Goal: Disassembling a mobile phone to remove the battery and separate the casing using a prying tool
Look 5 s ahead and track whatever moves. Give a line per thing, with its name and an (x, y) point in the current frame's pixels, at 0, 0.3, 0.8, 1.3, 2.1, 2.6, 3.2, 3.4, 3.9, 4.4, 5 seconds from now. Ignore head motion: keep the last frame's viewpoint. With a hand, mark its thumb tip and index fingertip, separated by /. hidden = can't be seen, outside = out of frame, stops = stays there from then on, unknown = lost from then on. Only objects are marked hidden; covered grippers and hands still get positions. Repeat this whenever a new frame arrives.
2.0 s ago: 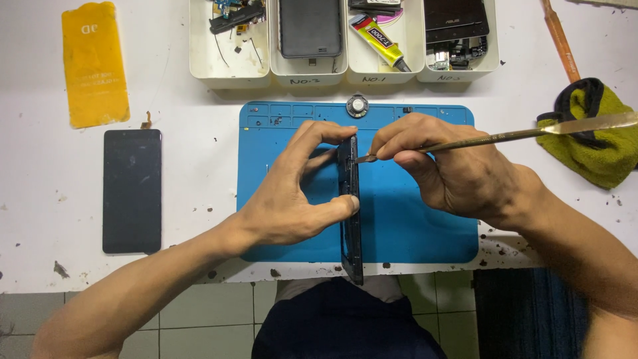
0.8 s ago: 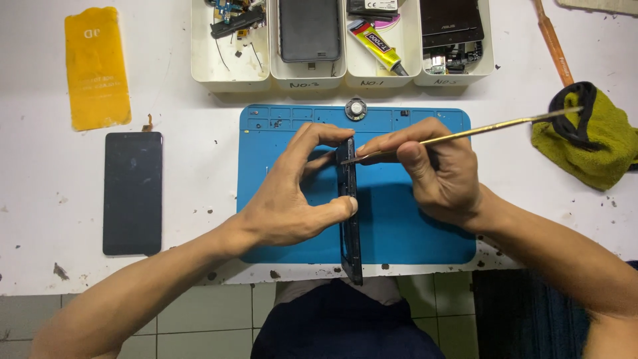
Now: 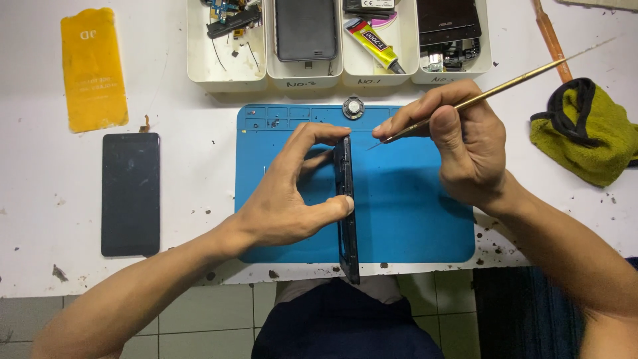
black phone body with open back: (347, 209) (348, 209) (343, 198) (363, 189) (369, 190) (366, 173) (367, 169) (368, 167) (368, 163) (363, 162) (363, 158)
metal prying spudger: (485, 96) (472, 87) (462, 80) (478, 67) (478, 70) (492, 77) (503, 96) (501, 94) (502, 92) (496, 102) (441, 83)
left hand: (351, 198)/(352, 136) (349, 201)/(352, 136) (343, 189)/(341, 124) (342, 168)/(327, 142) (343, 175)/(357, 167) (336, 164)/(345, 169) (344, 164)/(343, 170) (346, 164)/(345, 167) (339, 148)/(346, 157) (341, 149)/(347, 155) (338, 141)/(354, 149)
right hand: (438, 114)/(417, 110) (431, 126)/(412, 134) (441, 112)/(421, 138) (466, 85)/(425, 104) (484, 58)/(438, 85) (490, 80)/(442, 96) (438, 134)/(411, 132) (430, 136)/(406, 133) (425, 132)/(404, 123) (411, 137)/(394, 135) (377, 137)/(379, 130)

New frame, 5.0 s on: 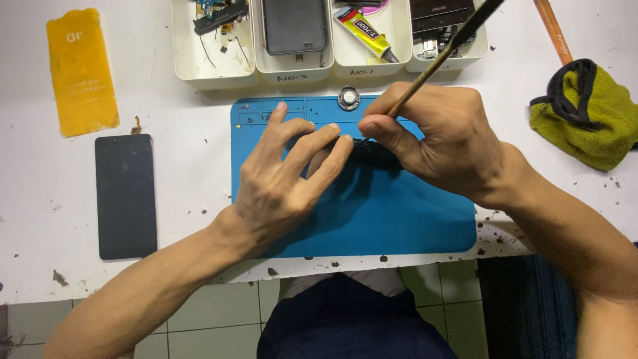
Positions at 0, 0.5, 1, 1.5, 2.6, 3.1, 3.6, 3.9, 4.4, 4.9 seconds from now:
black phone body with open back: (355, 151) (353, 151) (354, 152) (353, 152) (355, 148) (369, 157) (356, 148) (354, 144) (355, 134) (354, 144)
metal prying spudger: (431, 70) (442, 144) (457, 74) (445, 75) (439, 129) (452, 82) (455, 66) (454, 70) (482, 71) (465, 72)
left hand: (329, 134)/(345, 142) (331, 138)/(340, 148) (336, 137)/(340, 146) (337, 139)/(339, 146) (328, 131)/(341, 138) (348, 133)/(353, 143) (328, 128)/(336, 137) (322, 126)/(335, 137) (322, 115)/(337, 125) (328, 125)/(339, 135)
right hand: (367, 129)/(369, 121) (368, 157)/(368, 148) (395, 120)/(382, 125) (389, 121)/(385, 122) (377, 150)/(385, 139) (391, 133)/(386, 127) (393, 115)/(385, 97) (395, 113)/(387, 96) (420, 105)/(408, 85) (405, 112)/(393, 102)

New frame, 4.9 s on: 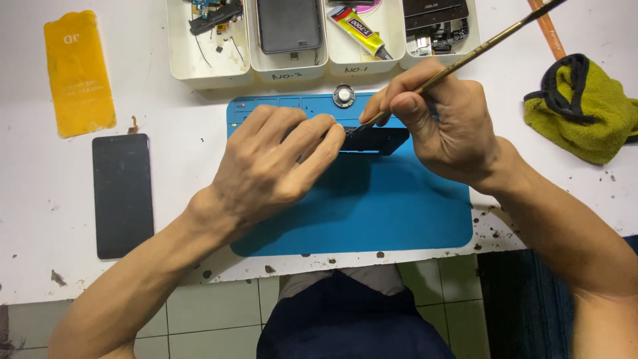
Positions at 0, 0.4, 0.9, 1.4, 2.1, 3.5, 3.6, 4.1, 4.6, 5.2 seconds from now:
metal prying spudger: (456, 66) (444, 65) (446, 65) (442, 61) (429, 121) (420, 55) (419, 54) (412, 57) (412, 59) (429, 60)
left hand: (322, 121)/(333, 131) (323, 120)/(334, 131) (329, 124)/(334, 135) (329, 123)/(334, 134) (336, 131)/(337, 141) (334, 131)/(335, 142) (336, 131)/(336, 142) (337, 129)/(336, 138) (333, 123)/(336, 133) (329, 112)/(335, 119)
right hand: (398, 106)/(386, 97) (390, 106)/(380, 99) (391, 106)/(376, 109) (375, 116)/(378, 104) (367, 142)/(370, 131) (392, 79)/(386, 88) (385, 84)/(384, 90) (378, 100)/(375, 95) (368, 115)/(373, 103) (388, 102)/(384, 96)

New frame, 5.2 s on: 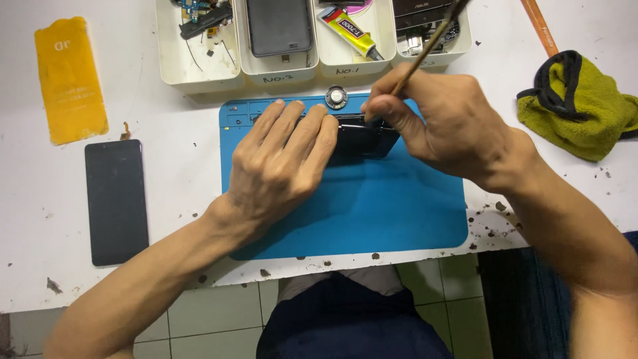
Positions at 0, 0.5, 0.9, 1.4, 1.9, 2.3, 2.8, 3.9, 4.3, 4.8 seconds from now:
black phone body with open back: (341, 138) (330, 129) (330, 128) (327, 127) (332, 151) (348, 203) (347, 199) (344, 203) stops
metal prying spudger: (419, 60) (516, 3) (484, 33) (449, 81) (465, 73) (412, 132) (386, 147) (372, 154) stops
small round silver speaker magnet: (336, 97) (336, 97) (336, 97) (336, 97) (336, 97) (336, 97) (336, 97) (336, 97) (328, 111) (330, 111)
left hand: (320, 114)/(327, 121) (331, 157)/(330, 101) (317, 156)/(333, 94) (289, 148)/(334, 103) (295, 185)/(325, 110) (317, 235)/(358, 175) (321, 227)/(347, 174) (233, 174)/(257, 160) (227, 174)/(254, 158) (238, 195)/(263, 180)
right hand: (379, 103)/(375, 97) (441, 73)/(431, 72) (438, 81)/(428, 78) (417, 125)/(409, 110) (430, 100)/(421, 92) (406, 150)/(393, 129) (396, 157)/(379, 140) (343, 126)/(338, 82) (346, 123)/(337, 84) (427, 178)/(427, 158)

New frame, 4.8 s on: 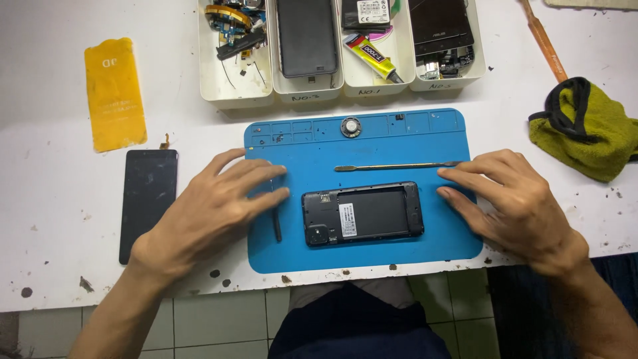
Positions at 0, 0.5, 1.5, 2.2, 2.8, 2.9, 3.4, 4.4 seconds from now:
small black screwdriver: (276, 218) (278, 219) (259, 220) (306, 176) (378, 132) (381, 131) (369, 133) (394, 133)
left hand: (261, 203)/(285, 190) (262, 194)/(271, 193) (249, 199)/(249, 196) (283, 169)/(274, 170) (325, 133)/(335, 131) (321, 140)/(337, 138) (314, 146)/(344, 140) (317, 146)/(344, 139)
right hand: (442, 193)/(442, 173) (415, 212)/(412, 195) (366, 179)/(353, 159) (368, 158)/(355, 144) (375, 135)/(368, 125) (372, 131)/(366, 124) (372, 131)/(364, 128) (391, 132)/(387, 130)

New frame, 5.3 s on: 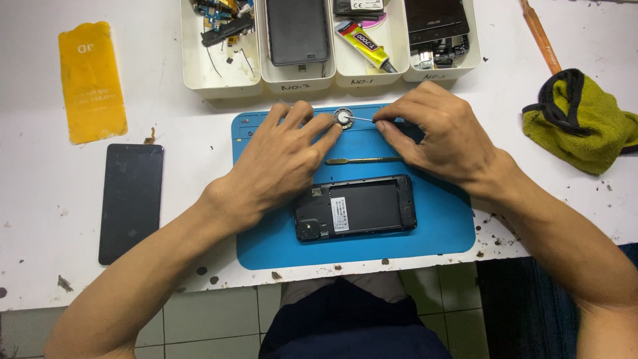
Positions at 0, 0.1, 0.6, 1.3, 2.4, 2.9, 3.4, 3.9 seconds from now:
small black screwdriver: (384, 123) (380, 124) (360, 122) (387, 129) (359, 163) (355, 148) (305, 121) (310, 127)
left hand: (313, 138)/(335, 134) (311, 138)/(334, 134) (309, 138)/(334, 133) (317, 141)/(336, 121) (216, 111)/(234, 98) (209, 110)/(235, 95) (236, 130)/(259, 119) (246, 134)/(273, 130)
right hand: (379, 122)/(375, 117) (376, 124)/(372, 119) (364, 123)/(358, 119) (387, 134)/(380, 126) (361, 164)/(358, 159) (357, 149)/(356, 143) (306, 122)/(305, 115) (310, 131)/(307, 121)

